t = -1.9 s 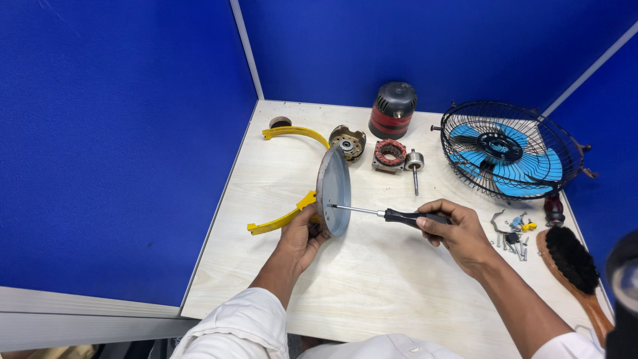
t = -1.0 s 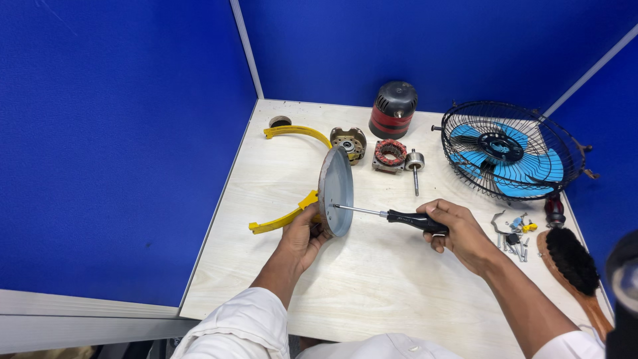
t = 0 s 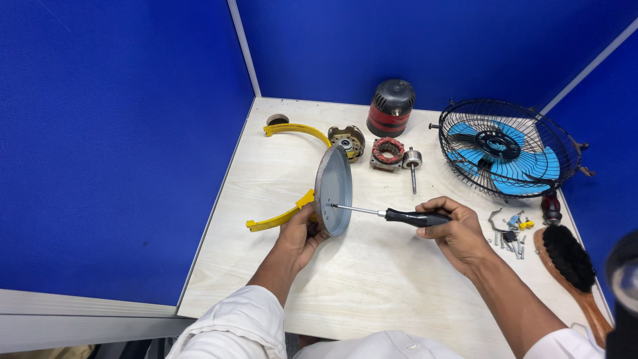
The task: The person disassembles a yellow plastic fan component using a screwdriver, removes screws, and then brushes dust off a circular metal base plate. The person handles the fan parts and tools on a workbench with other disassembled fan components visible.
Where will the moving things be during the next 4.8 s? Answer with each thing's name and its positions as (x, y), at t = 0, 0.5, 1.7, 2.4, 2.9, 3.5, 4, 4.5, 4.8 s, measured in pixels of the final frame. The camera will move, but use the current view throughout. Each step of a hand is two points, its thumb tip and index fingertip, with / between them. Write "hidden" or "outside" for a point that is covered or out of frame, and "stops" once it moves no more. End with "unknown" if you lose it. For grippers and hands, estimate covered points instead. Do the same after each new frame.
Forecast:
black-handled screwdriver: (392, 214) (391, 215) (392, 215) (391, 222) (393, 225) (393, 222) (393, 225) (398, 223) (407, 222)
right hand: (421, 230)/(421, 208) (419, 234)/(415, 213) (419, 232)/(412, 210) (412, 229)/(405, 231) (410, 233)/(411, 242) (411, 238)/(411, 229) (403, 241)/(405, 229) (407, 242)/(411, 226) (416, 241)/(421, 227)

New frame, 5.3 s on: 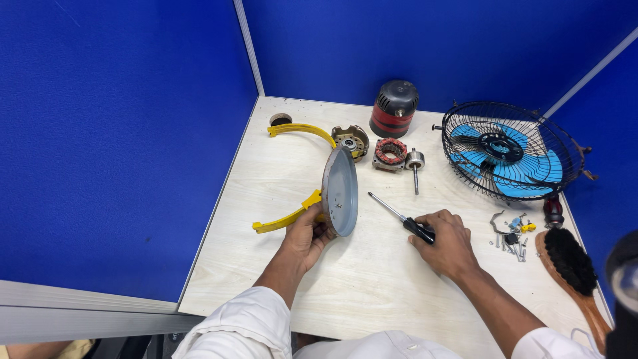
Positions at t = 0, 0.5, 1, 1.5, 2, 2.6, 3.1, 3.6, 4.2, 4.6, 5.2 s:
black-handled screwdriver: (410, 224) (414, 225) (414, 225) (414, 225) (414, 225) (414, 225) (414, 225) (416, 223) (426, 224) (404, 227) (400, 229)
small screw: (338, 205) (343, 209) (342, 212) (356, 212) hidden hidden hidden hidden hidden hidden hidden
right hand: (411, 240)/(417, 223) (349, 219)/(349, 208) (345, 217)/(346, 211) (359, 213)/(361, 210) (433, 217)/(437, 216) (500, 239)/(506, 239) (495, 241)/(498, 237) (429, 257)/(439, 236) (457, 239)/(451, 229) (427, 236)/(428, 233) (424, 237)/(425, 234)

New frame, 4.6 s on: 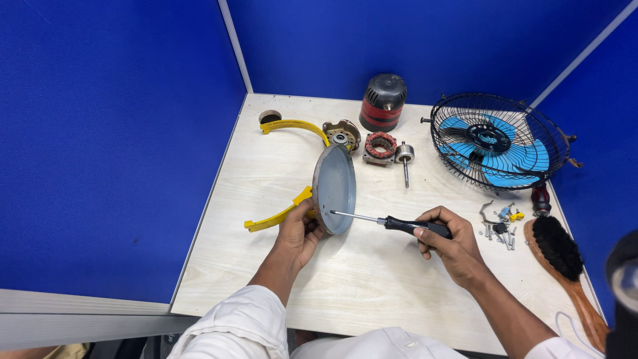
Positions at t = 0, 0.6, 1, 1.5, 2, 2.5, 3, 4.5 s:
right hand: (416, 230)/(417, 226) (412, 231)/(414, 228) (412, 236)/(415, 222) (417, 222)/(411, 224) (417, 214)/(411, 217) (420, 226)/(412, 216) (421, 238)/(414, 215) (417, 219)/(414, 214)

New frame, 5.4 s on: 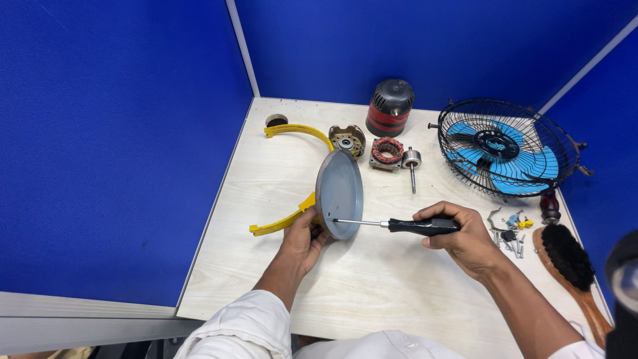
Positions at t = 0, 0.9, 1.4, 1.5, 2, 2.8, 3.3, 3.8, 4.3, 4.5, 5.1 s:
black-handled screwdriver: (396, 225) (394, 231) (396, 230) (396, 228) (397, 225) (408, 224) (415, 228) (412, 227) (433, 215) (429, 219) (424, 220)
round gray metal base plate: (339, 194) (340, 193) (341, 193) (341, 194) (340, 194) (343, 194) (353, 195) stops
small screw: (335, 220) (335, 219) (337, 219) (337, 220) (337, 220) (347, 219) (357, 217) hidden hidden hidden hidden
left hand: (316, 205)/(322, 207) (316, 203)/(322, 205) (316, 204)/(322, 206) (317, 204)/(323, 205) (317, 204)/(323, 206) (320, 202)/(325, 204) (321, 210)/(314, 212) (314, 210)/(292, 219) (314, 212)/(271, 220) (312, 212)/(268, 215) (352, 220)/(349, 214)
right hand: (424, 241)/(419, 219) (423, 233)/(415, 234) (428, 232)/(420, 231) (423, 248)/(420, 229) (426, 241)/(421, 226) (437, 242)/(440, 226) (443, 243)/(445, 227) (439, 238)/(440, 226) (443, 236)/(454, 226) (437, 242)/(448, 234) (432, 246)/(443, 236)

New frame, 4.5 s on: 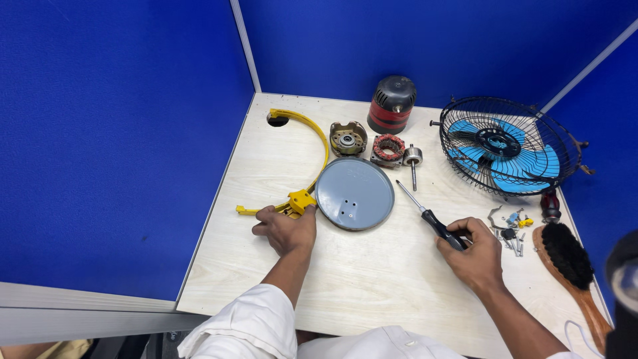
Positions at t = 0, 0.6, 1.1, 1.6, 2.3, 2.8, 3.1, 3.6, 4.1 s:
small screw: hidden hidden hidden hidden (394, 219) (402, 226) (451, 218) hidden hidden
left hand: (312, 209)/(268, 212) (353, 217)/(349, 211) (343, 222)/(349, 219) (340, 224)/(344, 214) (393, 217)/(390, 224) (404, 222)/(401, 228) (391, 221)/(388, 218) (390, 238)/(380, 228) (368, 233)/(372, 230)
right hand: (437, 240)/(448, 232) (432, 244)/(443, 234) (434, 241)/(443, 232) (432, 242)/(436, 232) (401, 229)/(401, 219) (408, 233)/(408, 225) (451, 223)/(455, 220) (508, 247)/(512, 247) (505, 247)/(506, 246)

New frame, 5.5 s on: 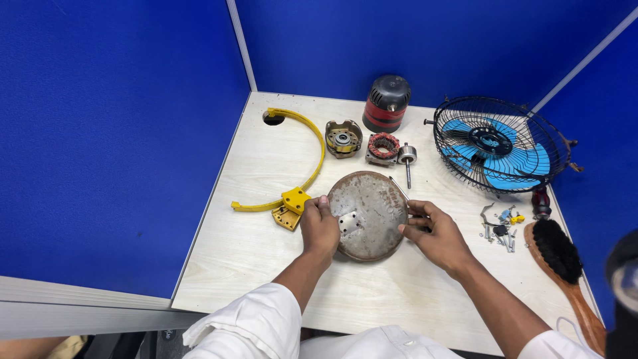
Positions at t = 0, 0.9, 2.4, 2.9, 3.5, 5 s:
wooden brush with black bristles: (563, 265) (563, 265) (578, 230) (523, 199) (410, 201) (386, 186)
small rectangular metal plate: (348, 223) (494, 218) hidden hidden hidden hidden
left hand: (324, 197)/(326, 204) (347, 220)/(329, 198) (355, 229)/(334, 214) (356, 225)/(341, 208) (342, 187)/(354, 185) (347, 179)/(367, 178)
right hand: (400, 229)/(406, 206) (484, 227)/(490, 211) (560, 264)/(602, 264) (512, 227)/(528, 224) (417, 224)/(424, 201) (390, 209)/(397, 195)

